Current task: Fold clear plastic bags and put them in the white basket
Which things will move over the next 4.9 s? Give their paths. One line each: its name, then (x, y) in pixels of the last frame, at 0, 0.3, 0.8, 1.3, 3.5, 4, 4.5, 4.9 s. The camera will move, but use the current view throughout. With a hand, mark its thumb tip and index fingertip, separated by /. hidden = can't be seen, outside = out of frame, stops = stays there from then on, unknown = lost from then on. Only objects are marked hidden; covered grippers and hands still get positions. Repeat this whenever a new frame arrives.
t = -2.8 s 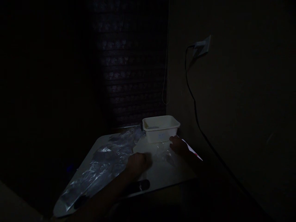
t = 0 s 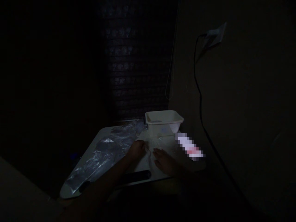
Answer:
left hand: (143, 146)/(146, 148) (148, 145)/(150, 145) (150, 145)/(151, 142) (153, 159)/(151, 151) (160, 171)/(157, 157) (164, 163)/(161, 152) (165, 164)/(163, 154) (165, 158)/(161, 147)
right hand: (155, 161)/(151, 153) (161, 157)/(154, 147) (167, 149)/(162, 143) (162, 154)/(159, 150) unknown

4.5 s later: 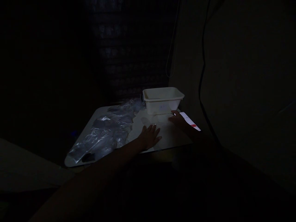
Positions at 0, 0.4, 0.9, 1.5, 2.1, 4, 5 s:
clear plastic bag: (160, 128) (161, 128) (160, 129) (160, 128) (157, 128) stops
left hand: (161, 138)/(160, 130) (161, 133)/(158, 123) (163, 133)/(161, 127) (158, 136)/(159, 128) (143, 162)/(153, 137) (144, 134)/(145, 126) (152, 134)/(147, 125)
right hand: (169, 117)/(170, 112) (169, 116)/(166, 118) (169, 125)/(165, 122) (169, 122)/(161, 116) (175, 125)/(167, 117) (166, 126)/(167, 131) (167, 123)/(165, 122)

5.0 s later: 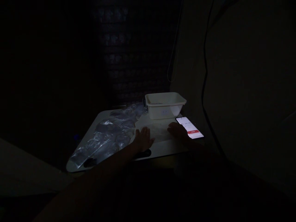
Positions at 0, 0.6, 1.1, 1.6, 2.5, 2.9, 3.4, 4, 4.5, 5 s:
left hand: (154, 139)/(149, 130) (155, 140)/(148, 129) (153, 136)/(148, 128) (154, 136)/(151, 128) (154, 135)/(151, 128) (153, 133)/(146, 126) (167, 142)/(164, 142) (168, 129)/(168, 132) (144, 117)/(148, 119) (151, 129)/(150, 129)
right hand: (169, 128)/(167, 128) (152, 134)/(151, 128) (166, 130)/(161, 127) (155, 134)/(153, 128) (155, 134)/(153, 127) (167, 132)/(163, 129) (166, 124)/(166, 118) (172, 117)/(168, 117) (166, 122)/(160, 123) (166, 129)/(162, 128)

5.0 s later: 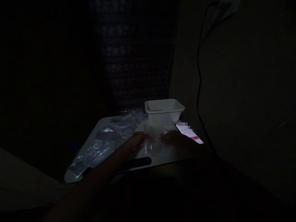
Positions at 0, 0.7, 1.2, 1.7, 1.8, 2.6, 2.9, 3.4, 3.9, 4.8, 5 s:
clear plastic bag: (156, 138) (156, 137) (157, 142) (160, 141) (159, 141) (155, 143) (156, 143) (158, 142) (159, 142) (154, 139) (151, 134)
left hand: (151, 136)/(150, 136) (146, 137)/(148, 135) (145, 139)/(146, 138) (152, 145)/(153, 137) (153, 146)/(154, 138) (154, 148)/(153, 140) (154, 148)/(153, 140) unknown
right hand: (166, 135)/(162, 135) (167, 137)/(162, 134) (167, 135)/(164, 134) (168, 132)/(163, 128) (165, 134)/(161, 129) (154, 145)/(154, 137) (159, 143)/(159, 135) (164, 143)/(162, 137) (163, 135)/(163, 135) (157, 127)/(158, 121) (158, 128)/(155, 130)

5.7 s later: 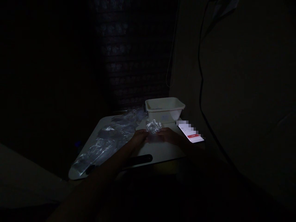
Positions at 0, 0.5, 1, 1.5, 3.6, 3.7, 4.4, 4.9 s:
clear plastic bag: (154, 129) (153, 133) (155, 137) (154, 137) (153, 138) (152, 137) (154, 134) (152, 129)
left hand: (150, 134)/(149, 134) (149, 134)/(150, 131) (149, 135)/(152, 133) (156, 142)/(151, 134) (145, 132)/(146, 134) (145, 133)/(145, 132) (151, 134)/(151, 134) (150, 132)/(150, 132)
right hand: (157, 134)/(158, 135) (158, 134)/(157, 132) (163, 132)/(159, 127) (156, 139)/(152, 132) (154, 133)/(154, 133) (154, 133)/(154, 134) (155, 129)/(155, 129) (155, 129)/(155, 129)

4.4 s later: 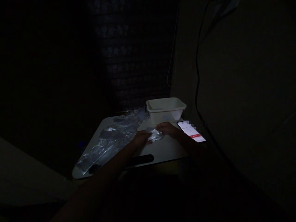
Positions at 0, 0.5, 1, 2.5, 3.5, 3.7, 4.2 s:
clear plastic bag: (155, 134) (153, 129) (160, 119) (159, 111) (157, 112) (159, 108) (159, 108)
left hand: (152, 134)/(152, 134) (151, 133)/(152, 132) (146, 124)/(146, 125) (154, 118)/(153, 115) (153, 118)/(152, 116) (152, 115)/(151, 114) (150, 110)/(150, 112)
right hand: (156, 130)/(156, 130) (156, 129)/(157, 129) (164, 118)/(166, 120) (162, 114)/(162, 109) (160, 111)/(156, 113) (169, 104)/(165, 104) (171, 107)/(168, 108)

